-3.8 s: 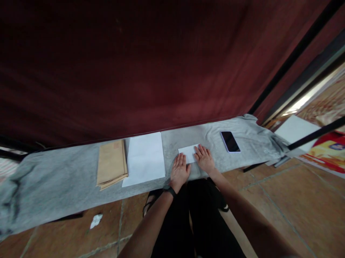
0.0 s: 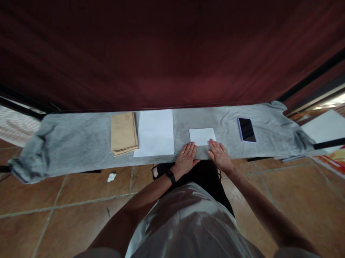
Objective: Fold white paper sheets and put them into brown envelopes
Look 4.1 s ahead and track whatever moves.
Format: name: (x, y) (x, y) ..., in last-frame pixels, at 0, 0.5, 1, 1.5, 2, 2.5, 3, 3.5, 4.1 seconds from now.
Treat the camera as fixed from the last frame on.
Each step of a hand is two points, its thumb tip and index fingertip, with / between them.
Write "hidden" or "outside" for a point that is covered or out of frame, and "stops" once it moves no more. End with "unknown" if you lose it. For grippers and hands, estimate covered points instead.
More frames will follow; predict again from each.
folded white paper: (203, 136) (203, 136) (203, 136) (203, 136) (206, 137) (197, 141) stops
left hand: (199, 161)/(196, 147) (198, 160)/(196, 147) (198, 158)/(196, 147) (192, 147)/(195, 144) (193, 136)/(194, 137) (184, 140)/(184, 134) (185, 140)/(186, 134) (194, 146)/(189, 135) (190, 152)/(188, 141)
right hand: (208, 153)/(208, 142) (194, 143)/(191, 136) (210, 136)/(211, 128) (208, 146)/(207, 139) (213, 139)/(210, 138) (207, 136)/(206, 134) (193, 146)/(192, 138) (197, 145)/(197, 137) (206, 140)/(205, 133)

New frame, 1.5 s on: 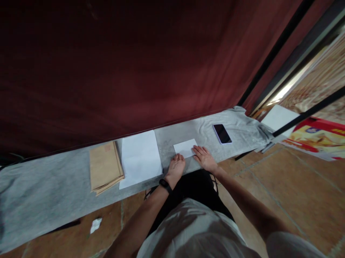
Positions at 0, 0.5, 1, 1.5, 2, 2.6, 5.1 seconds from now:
folded white paper: (186, 149) (188, 149) (182, 155) (181, 155) (181, 154) (181, 155) (189, 151)
brown envelope: (105, 165) (105, 165) (105, 165) (105, 165) (105, 165) (105, 165) (99, 171)
left hand: (180, 162)/(183, 158) (177, 151)/(179, 152) (171, 157)/(170, 151) (171, 156)/(171, 150) (182, 160)/(175, 151) (179, 167)/(175, 157) (91, 175)/(89, 178)
right hand: (195, 157)/(192, 150) (197, 149)/(194, 149) (192, 148)/(190, 146) (180, 161)/(178, 153) (185, 159)/(183, 150) (191, 151)/(190, 145) (196, 158)/(195, 159)

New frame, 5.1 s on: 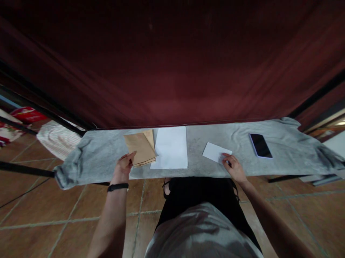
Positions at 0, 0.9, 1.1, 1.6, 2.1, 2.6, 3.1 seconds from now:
brown envelope: (140, 148) (183, 157) (184, 158) (183, 160) (185, 161) stops
left hand: (135, 150)/(134, 151) (189, 166)/(183, 167) (191, 167)/(186, 167) (192, 176)/(193, 153) stops
right hand: (223, 162)/(222, 163) (200, 165)/(198, 163) (201, 164)/(198, 163) (203, 165)/(198, 163) (205, 164)/(205, 165) (207, 163)/(207, 161) (207, 164)/(204, 163)

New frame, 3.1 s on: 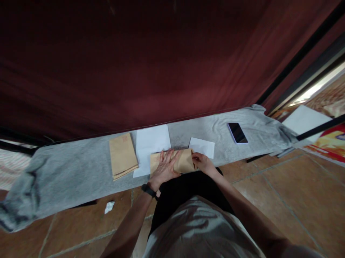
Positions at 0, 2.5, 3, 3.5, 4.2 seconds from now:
brown envelope: (172, 163) (174, 164) (175, 165) (174, 164) (165, 159)
left hand: (180, 175)/(179, 152) (170, 179)/(175, 157) (172, 179)/(178, 156) (172, 177)/(177, 155) (171, 171)/(170, 149)

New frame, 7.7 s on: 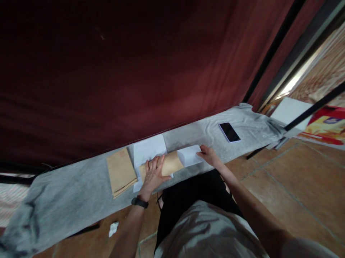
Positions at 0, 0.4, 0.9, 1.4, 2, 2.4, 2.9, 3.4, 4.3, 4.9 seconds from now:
brown envelope: (162, 166) (167, 165) (171, 165) (171, 164) (178, 151) (181, 150) (184, 148) stops
left hand: (169, 175)/(163, 156) (174, 174)/(168, 154) (177, 174)/(173, 154) (178, 174)/(175, 154) (183, 167)/(177, 162) (194, 163)/(190, 163) (193, 163)/(190, 161) (190, 160)/(187, 160) (188, 157)/(187, 150) (192, 142)/(192, 135)
right hand: (198, 153)/(201, 154) (191, 156)/(190, 158) (189, 160)/(188, 163) (191, 160)/(191, 153) (196, 156)/(195, 155) (197, 157)/(197, 156) (200, 156)/(201, 157) (199, 156)/(200, 157) (198, 159)/(193, 155) (198, 159)/(192, 154)

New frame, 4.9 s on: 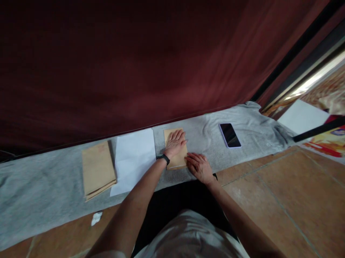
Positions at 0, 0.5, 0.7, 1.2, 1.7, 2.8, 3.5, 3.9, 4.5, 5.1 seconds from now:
left hand: (185, 142)/(186, 134) (183, 165)/(185, 154) (178, 169)/(179, 159) (170, 168)/(175, 161) (169, 168)/(174, 161) (186, 146)/(187, 137) (186, 175)/(187, 162) (186, 182)/(186, 167) stops
right hand: (190, 165)/(184, 158) (189, 165)/(185, 159) (189, 165)/(186, 159) (189, 165)/(186, 159) (189, 165)/(186, 159) (189, 165)/(185, 160) (190, 165)/(186, 160) (185, 167)/(179, 160) (179, 144)/(176, 136) (182, 166)/(178, 154)

